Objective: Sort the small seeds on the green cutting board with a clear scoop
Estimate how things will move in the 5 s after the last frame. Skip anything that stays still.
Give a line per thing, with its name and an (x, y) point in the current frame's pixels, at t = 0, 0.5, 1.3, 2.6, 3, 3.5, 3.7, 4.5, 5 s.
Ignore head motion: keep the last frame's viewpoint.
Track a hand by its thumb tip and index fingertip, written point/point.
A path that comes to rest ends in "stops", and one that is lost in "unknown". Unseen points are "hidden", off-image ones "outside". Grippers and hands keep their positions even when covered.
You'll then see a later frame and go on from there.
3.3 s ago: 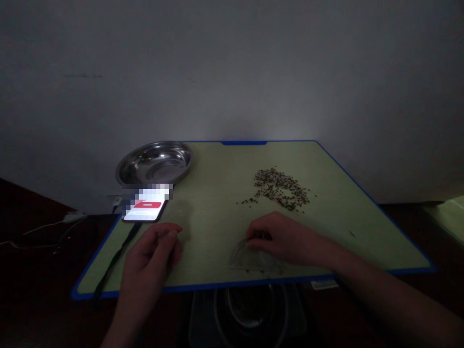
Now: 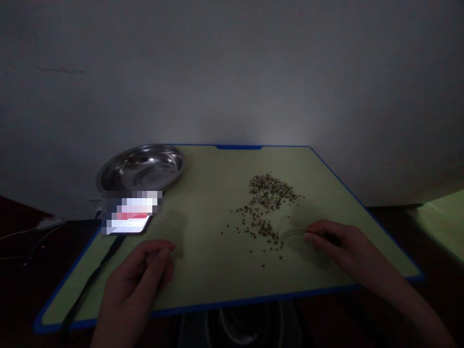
clear semicircular plastic scoop: (302, 244) (280, 230) (269, 264) (270, 239) (274, 237) (273, 248) (267, 249) (259, 252) (282, 241)
right hand: (306, 235)/(307, 244) (284, 220)/(284, 228) (268, 248)/(269, 256) (268, 227)/(272, 236) (275, 226)/(278, 236) (273, 235)/(276, 245) (268, 236)/(271, 245) (258, 241)/(260, 248) (282, 228)/(286, 239)

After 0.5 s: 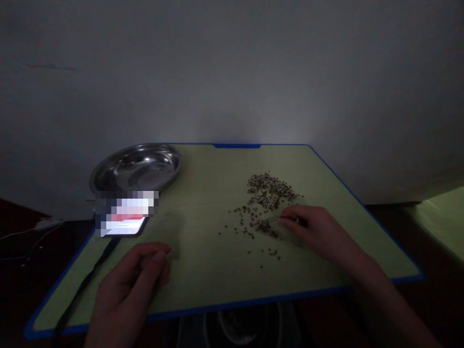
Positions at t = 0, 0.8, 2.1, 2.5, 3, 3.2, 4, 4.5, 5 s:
clear semicircular plastic scoop: (278, 230) (267, 265) (269, 240) (272, 237) (271, 249) (265, 250) (257, 254) (281, 242) (275, 247)
right hand: (282, 220)/(282, 228) (267, 249)/(267, 257) (267, 228)/(271, 237) (273, 227)/(276, 237) (271, 236)/(274, 246) (266, 236)/(269, 246) (256, 242)/(258, 250) (280, 229)/(284, 240) (276, 233)/(277, 242)

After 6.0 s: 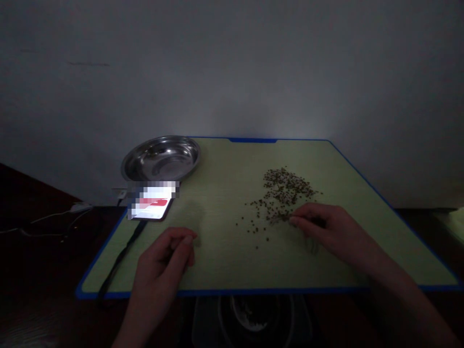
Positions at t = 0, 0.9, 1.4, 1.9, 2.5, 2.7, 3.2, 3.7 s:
clear semicircular plastic scoop: (294, 232) (288, 239) (285, 231) (279, 227) (268, 212) (243, 205) (242, 224) (261, 273)
right hand: (290, 219)/(291, 228) (288, 227)/(289, 235) (286, 218)/(287, 225) (279, 216)/(281, 223) (268, 204)/(271, 211) (242, 198)/(245, 202) (236, 214)/(239, 217) (254, 257)/(256, 262)

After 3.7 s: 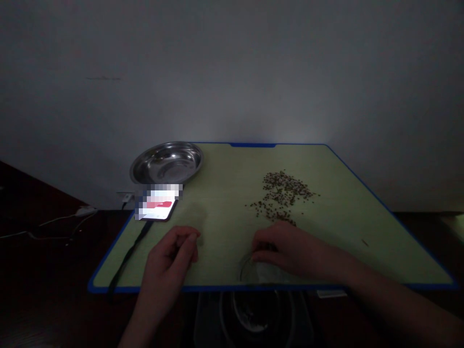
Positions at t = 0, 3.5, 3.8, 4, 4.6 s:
clear semicircular plastic scoop: (261, 271) (301, 255) (310, 240) (320, 223) (319, 179)
left hand: (196, 235)/(198, 240) (212, 325)/(214, 303) unknown
right hand: (255, 255)/(256, 261) (310, 247)/(302, 250) (317, 237)/(313, 242) (333, 220)/(330, 232) (320, 176)/(323, 177)

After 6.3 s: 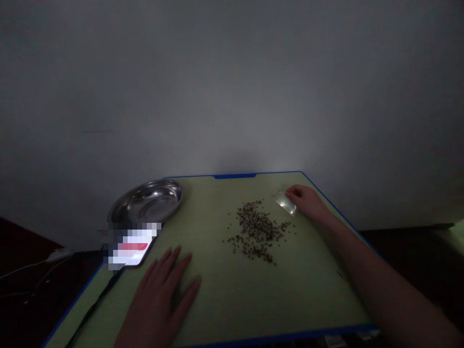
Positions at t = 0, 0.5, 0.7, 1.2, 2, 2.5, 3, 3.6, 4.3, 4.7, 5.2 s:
clear semicircular plastic scoop: (285, 202) (279, 199) (272, 199) (244, 214) (242, 233) (250, 228) (244, 231) (253, 230) (272, 267) (258, 272) (246, 287)
pile of small seeds: (258, 230) (258, 230) (258, 230) (256, 236) (243, 241) (245, 242) (243, 242) (245, 241) (249, 239) (246, 238) (249, 240)
right hand: (287, 193)/(287, 197) (279, 193)/(280, 194) (270, 192)/(271, 188) (247, 205)/(246, 209) (251, 224)/(250, 227) (254, 218)/(254, 223) (247, 225)/(246, 229) (257, 219)/(258, 224) (272, 258)/(274, 267) (258, 257)/(259, 264) (245, 272)/(245, 279)

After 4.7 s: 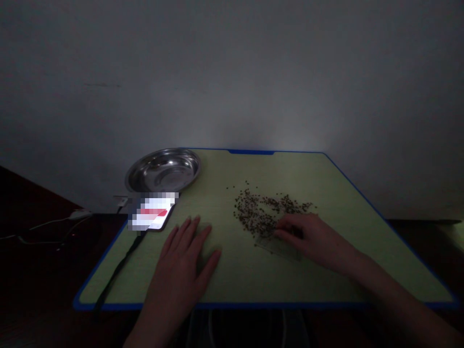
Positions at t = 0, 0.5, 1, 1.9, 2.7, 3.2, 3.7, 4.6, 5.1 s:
clear semicircular plastic scoop: (277, 245) (265, 257) (263, 281) (307, 248) (297, 259) (296, 265) (295, 277) (279, 267) (258, 272)
right hand: (278, 232)/(277, 238) (265, 243)/(264, 250) (265, 267)/(265, 276) (311, 235)/(309, 244) (300, 245)/(296, 250) (301, 252)/(295, 259) (301, 267)/(295, 273) (288, 257)/(281, 260) (264, 258)/(261, 263)

